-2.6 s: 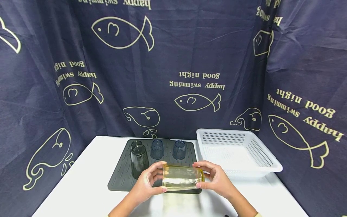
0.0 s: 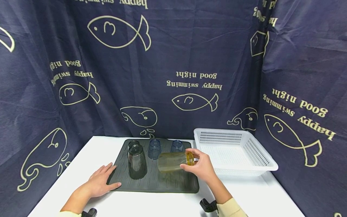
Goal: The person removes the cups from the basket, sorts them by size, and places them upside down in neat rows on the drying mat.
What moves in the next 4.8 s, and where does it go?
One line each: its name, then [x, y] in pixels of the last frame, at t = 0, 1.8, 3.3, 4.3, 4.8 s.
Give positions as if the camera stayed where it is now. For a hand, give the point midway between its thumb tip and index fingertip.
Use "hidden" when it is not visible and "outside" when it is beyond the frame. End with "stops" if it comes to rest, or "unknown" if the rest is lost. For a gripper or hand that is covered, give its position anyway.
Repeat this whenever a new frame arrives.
right hand: [183, 159] [171, 153] [169, 151] stops

